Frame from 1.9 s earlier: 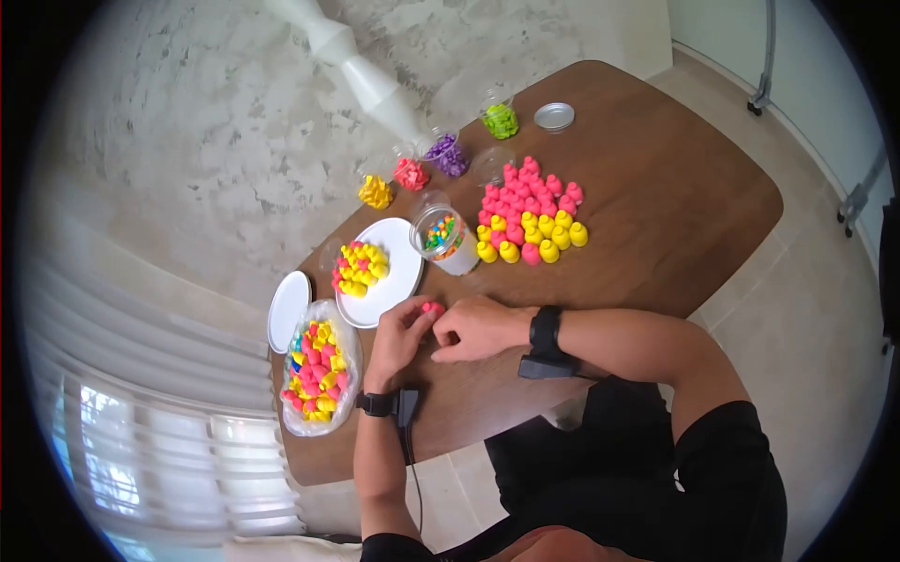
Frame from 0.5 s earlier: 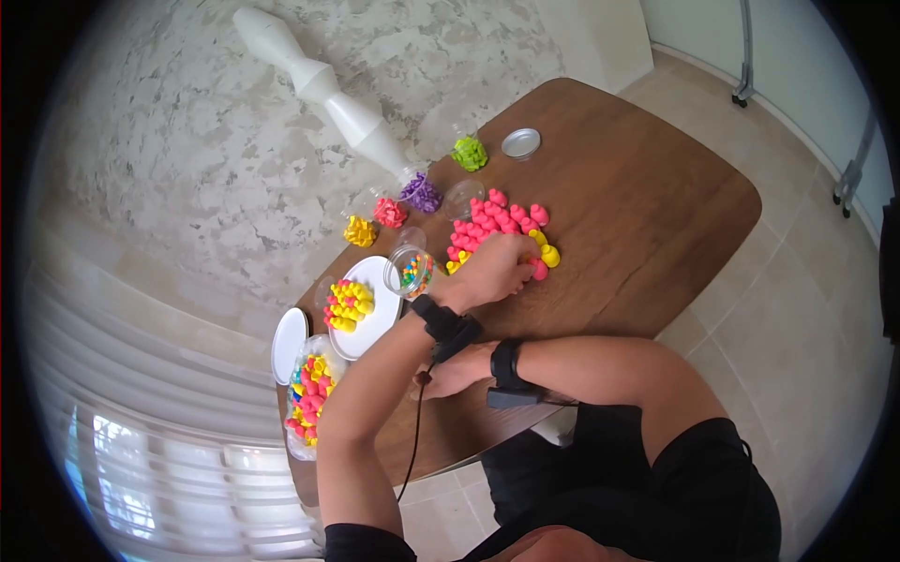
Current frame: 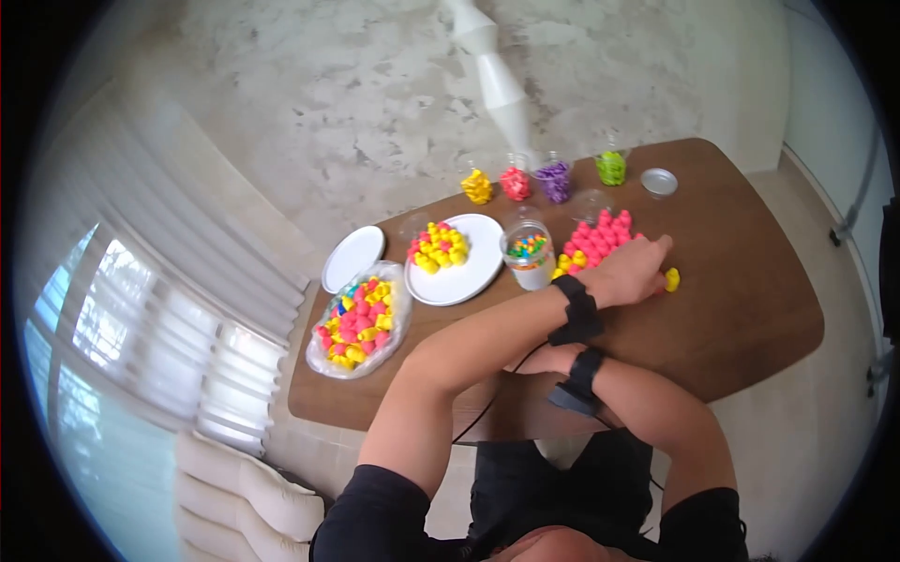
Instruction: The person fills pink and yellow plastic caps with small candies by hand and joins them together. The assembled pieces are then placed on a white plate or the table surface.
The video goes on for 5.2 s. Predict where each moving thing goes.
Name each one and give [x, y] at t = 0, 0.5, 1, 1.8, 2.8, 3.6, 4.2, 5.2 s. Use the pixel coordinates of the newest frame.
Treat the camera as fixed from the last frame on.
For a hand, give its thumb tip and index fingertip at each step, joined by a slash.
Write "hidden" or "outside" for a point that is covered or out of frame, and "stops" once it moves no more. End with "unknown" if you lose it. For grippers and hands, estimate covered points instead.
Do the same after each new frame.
yellow plastic capsule: hidden hidden [465, 265] [470, 312] [473, 310] [474, 243] [486, 260] [470, 312]
left hand: [661, 279]/[658, 262] [457, 234]/[448, 229] [479, 276]/[467, 266] [501, 319]/[493, 307] [505, 320]/[502, 307] [486, 247]/[478, 241] [493, 267]/[487, 254] [499, 322]/[495, 297]
right hand: [496, 365]/[496, 352] [479, 352]/[494, 351] [480, 347]/[494, 348] [496, 312]/[501, 307] [505, 294]/[505, 297] [497, 313]/[506, 311] [500, 308]/[508, 301] [500, 315]/[497, 305]

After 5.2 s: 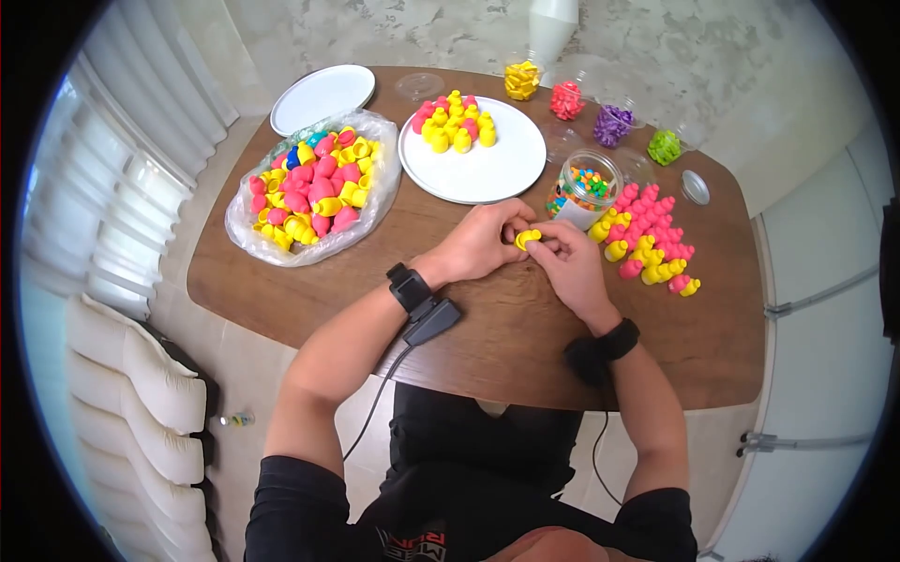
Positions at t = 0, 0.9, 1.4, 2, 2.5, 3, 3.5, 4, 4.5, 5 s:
yellow plastic capsule: [527, 239] [515, 233] [527, 229] [562, 233] [604, 243] stops
yellow plastic capsule: hidden hidden hidden hidden hidden hidden hidden [509, 156] [542, 238] [535, 239]
left hand: [526, 253]/[531, 221] [522, 247]/[524, 229] [521, 240]/[531, 217] [553, 209]/[557, 226] [564, 185]/[568, 209] [435, 127]/[431, 131] [492, 144]/[487, 122] [519, 167]/[512, 151] [545, 249]/[545, 210] [536, 253]/[526, 240]
right hand: [529, 245]/[528, 231] [525, 246]/[538, 248] [516, 284]/[537, 288] [516, 289]/[524, 286] [536, 253]/[534, 253] [576, 217]/[570, 236] [548, 243]/[550, 261] [547, 245]/[551, 264] [540, 241]/[543, 238] [535, 237]/[535, 237]

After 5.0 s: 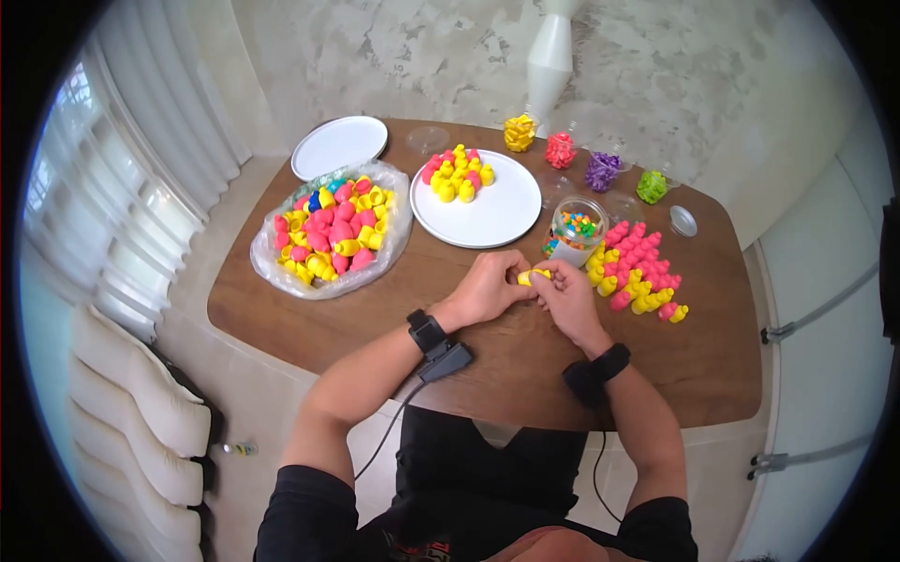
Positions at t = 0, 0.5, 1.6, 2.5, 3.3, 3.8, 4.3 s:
yellow plastic capsule: [532, 277] [531, 272] [517, 253] [536, 223] [525, 280] [525, 281] [517, 272]
left hand: [533, 289]/[524, 278] [538, 283]/[532, 272] [527, 265]/[524, 248] [551, 233]/[542, 219] [523, 293]/[525, 255] [522, 296]/[524, 261] [517, 284]/[517, 262]
right hand: [532, 275]/[531, 275] [547, 264]/[541, 266] [537, 271]/[542, 267] [544, 271]/[545, 274] [526, 285]/[523, 273] [518, 288]/[526, 283] [507, 314]/[523, 323]

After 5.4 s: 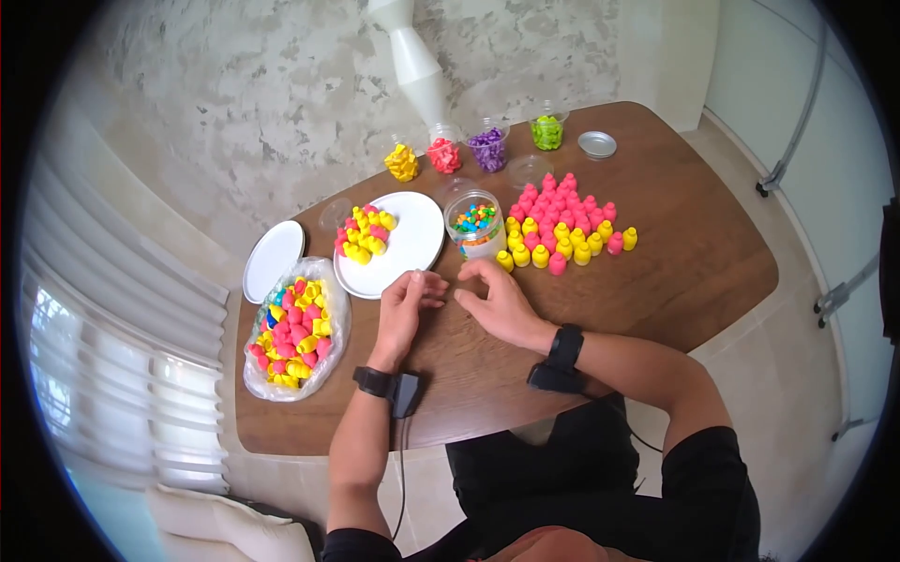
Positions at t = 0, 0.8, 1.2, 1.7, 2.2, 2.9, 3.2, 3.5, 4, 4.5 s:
yellow plastic capsule: hidden hidden hidden [409, 224] [425, 248] [451, 292] [453, 294] [452, 295] [447, 288] [417, 232]
left hand: [418, 272]/[438, 278] [420, 276]/[428, 281] [379, 227]/[371, 208] [410, 234]/[412, 219] [460, 310]/[452, 292] [461, 301]/[442, 277] [463, 304]/[453, 294] [465, 301]/[460, 295] [456, 294]/[450, 281] [428, 240]/[422, 218]
right hand: [460, 293]/[466, 275] [446, 307]/[461, 312] [448, 307]/[461, 310] [452, 303]/[464, 307] [448, 303]/[455, 299] [446, 293]/[457, 287] [448, 296]/[457, 291] [459, 286]/[461, 288] [454, 270]/[455, 278] [448, 286]/[458, 286]

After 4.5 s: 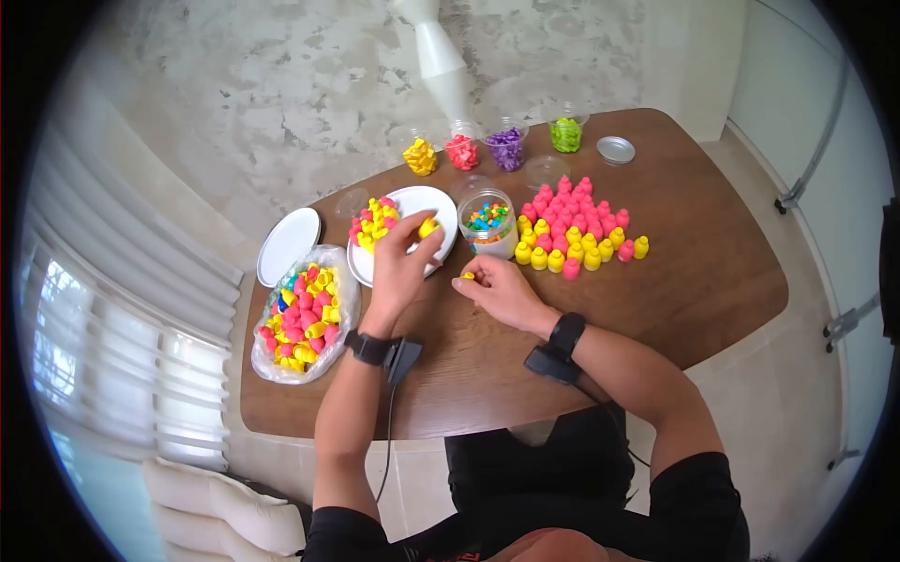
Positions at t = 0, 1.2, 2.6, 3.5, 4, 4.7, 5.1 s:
yellow plastic capsule: [429, 228] [461, 290] [461, 295] [499, 291] [509, 267] [560, 259] [562, 265]
left hand: [439, 236]/[435, 214] [461, 303]/[448, 273] [462, 307]/[452, 286] [491, 291]/[494, 283] [497, 254]/[500, 243] [557, 264]/[554, 247] [414, 207]/[408, 209]
right hand: [457, 283]/[466, 283] [457, 296]/[458, 286] [458, 275]/[467, 279] [445, 350]/[452, 345] [429, 329]/[427, 314] [445, 320]/[437, 319] [453, 316]/[460, 321]

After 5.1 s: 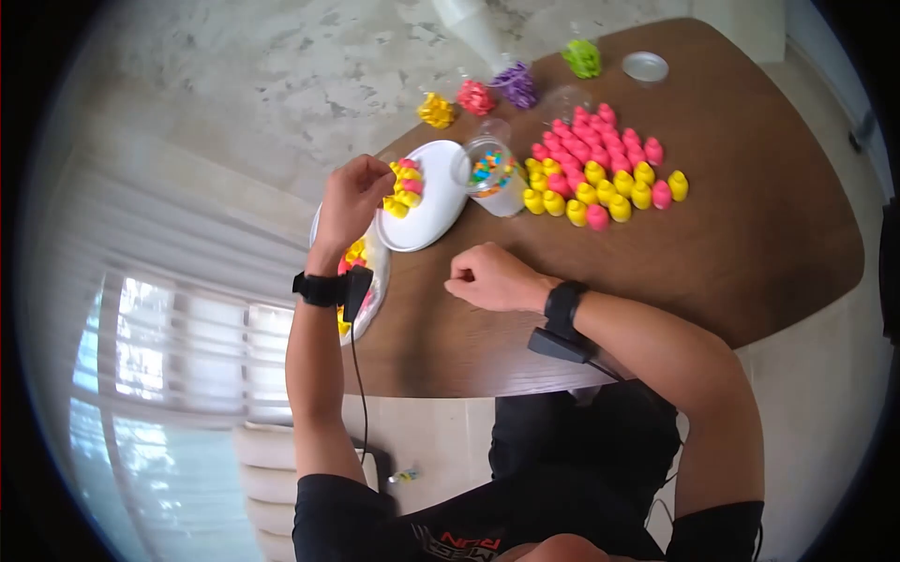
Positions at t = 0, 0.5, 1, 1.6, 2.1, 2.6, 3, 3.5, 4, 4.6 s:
yellow plastic capsule: hidden hidden [400, 225] [464, 258] [460, 251] [423, 215] [459, 168] [465, 258] stops
yellow plastic capsule: hidden hidden [431, 215] [404, 215] stops
left hand: [394, 176]/[391, 179] [411, 207]/[408, 193] [426, 228]/[416, 220] [468, 267]/[461, 257] [467, 260]/[469, 244] [428, 220]/[420, 210] [458, 180]/[451, 154] [478, 270]/[467, 252] [467, 269]/[450, 233] [468, 274]/[458, 243]
right hand: [452, 284]/[465, 288] [446, 284]/[463, 288] [449, 274]/[461, 280] [462, 260]/[471, 253] [465, 225]/[469, 231] [455, 257]/[470, 248] [458, 246]/[470, 246] [461, 243]/[468, 239] [460, 257]/[465, 248] [461, 266]/[464, 253]

